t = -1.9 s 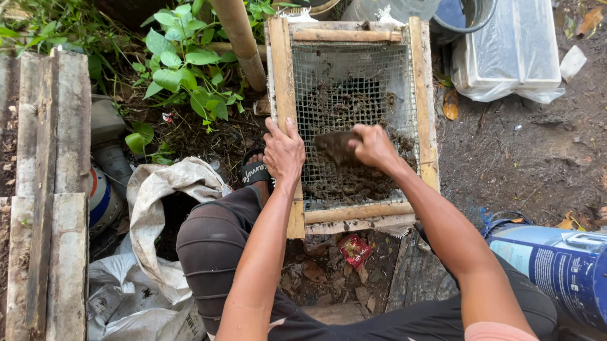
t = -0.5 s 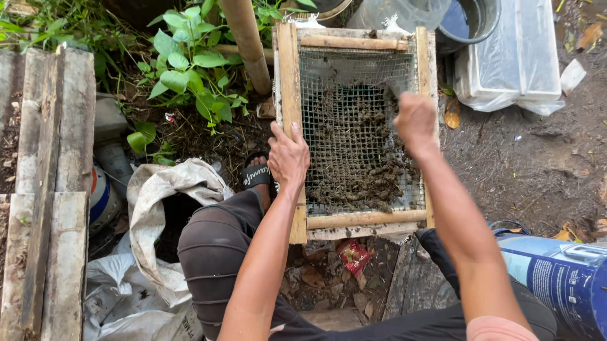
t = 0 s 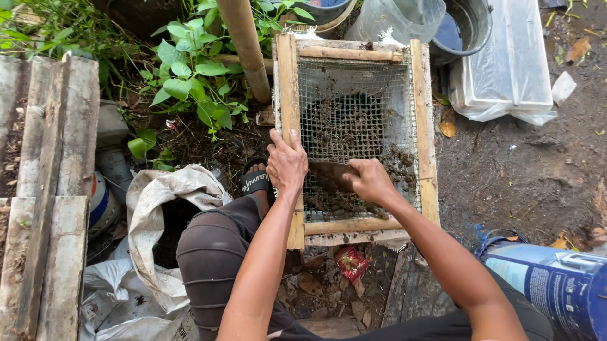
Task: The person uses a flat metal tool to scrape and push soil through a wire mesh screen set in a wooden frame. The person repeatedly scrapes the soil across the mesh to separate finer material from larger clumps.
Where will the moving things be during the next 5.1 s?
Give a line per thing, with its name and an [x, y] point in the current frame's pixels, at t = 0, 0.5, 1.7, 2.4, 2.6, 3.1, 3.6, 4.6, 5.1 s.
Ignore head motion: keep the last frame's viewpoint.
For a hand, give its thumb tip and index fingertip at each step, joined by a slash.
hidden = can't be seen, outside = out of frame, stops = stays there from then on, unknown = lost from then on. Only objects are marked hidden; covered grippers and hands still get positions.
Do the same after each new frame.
flat metal trowel: [329, 175] [346, 107] [366, 101] [370, 108] [343, 128] [355, 109] [405, 138] [408, 156] [344, 155]
right hand: [347, 180]/[352, 182] [360, 117]/[358, 122] [378, 108]/[385, 106] [391, 123]/[380, 119] [357, 149]/[351, 140] [374, 126]/[364, 127] [414, 163]/[411, 159] [408, 168]/[413, 172] [349, 173]/[351, 176]

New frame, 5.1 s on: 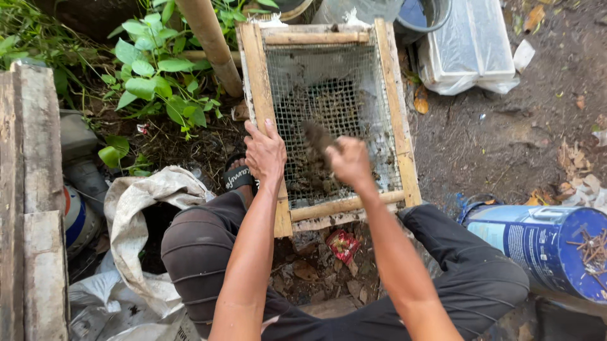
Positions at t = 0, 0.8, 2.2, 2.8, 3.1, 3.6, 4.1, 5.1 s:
flat metal trowel: [319, 138] [332, 136] [342, 106] [320, 160] [348, 113] [329, 133] [331, 107] [376, 97]
right hand: [325, 156]/[328, 159] [340, 160]/[336, 161] [345, 120]/[348, 129] [337, 162]/[339, 160] [360, 122]/[364, 121] [331, 158]/[332, 156] [337, 126]/[338, 131] [373, 112]/[381, 112]

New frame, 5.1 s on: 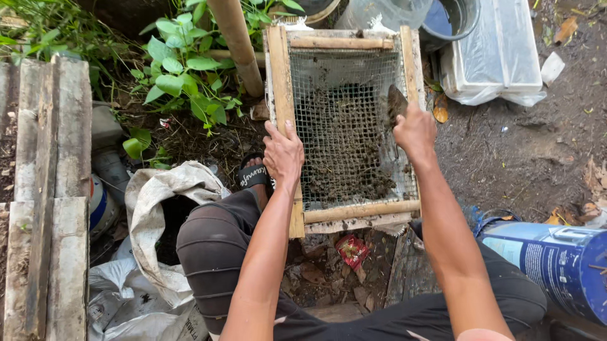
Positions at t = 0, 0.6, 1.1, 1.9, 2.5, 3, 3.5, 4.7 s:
flat metal trowel: [396, 104] [385, 111] [388, 110] [333, 150] [338, 157] [371, 159] [355, 129] [350, 103]
right hand: [392, 119]/[401, 120] [383, 143]/[383, 141] [390, 137]/[389, 134] [342, 160]/[342, 160] [340, 166]/[343, 168] [376, 167]/[380, 166] [369, 132]/[372, 126] [367, 105]/[360, 101]

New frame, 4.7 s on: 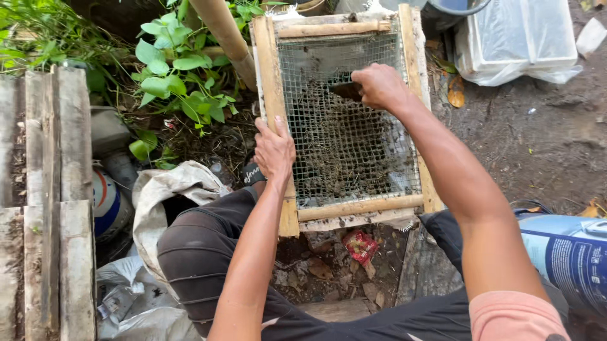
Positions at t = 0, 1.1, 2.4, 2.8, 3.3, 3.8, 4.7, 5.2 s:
flat metal trowel: [346, 91] [349, 85] [306, 93] [344, 161] [328, 129] [346, 144] [379, 152] [417, 126]
left hand: [274, 118]/[263, 122] [272, 116]/[260, 119] [272, 116]/[260, 117] [272, 116]/[260, 118] [272, 116]/[260, 119] [272, 117]/[259, 119] [349, 16]/[350, 18] [349, 71]/[351, 71]
right hand: [364, 93]/[356, 88] [364, 90]/[364, 88] [330, 105]/[322, 103] [362, 159]/[360, 161] [336, 140]/[338, 143] [351, 170]/[352, 162] [393, 163]/[393, 155] [438, 136]/[434, 135]

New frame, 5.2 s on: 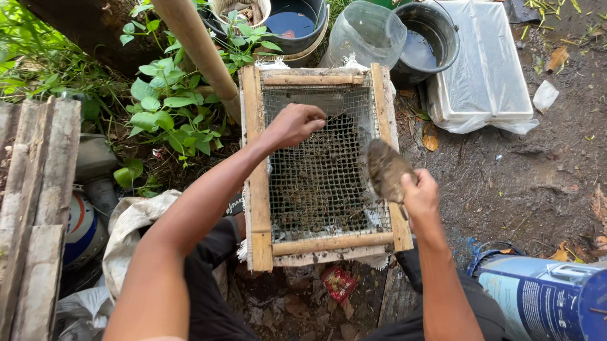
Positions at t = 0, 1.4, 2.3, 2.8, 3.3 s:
flat metal trowel: [387, 170] [341, 159] [316, 177] [350, 148] [337, 168]
left hand: [323, 120]/[326, 119] [275, 150]/[272, 141] [281, 148]/[276, 137] stops
right hand: [405, 179]/[403, 179] [342, 177]/[355, 166] [318, 187]/[329, 180] [357, 165]/[357, 152] [345, 183]/[350, 173]

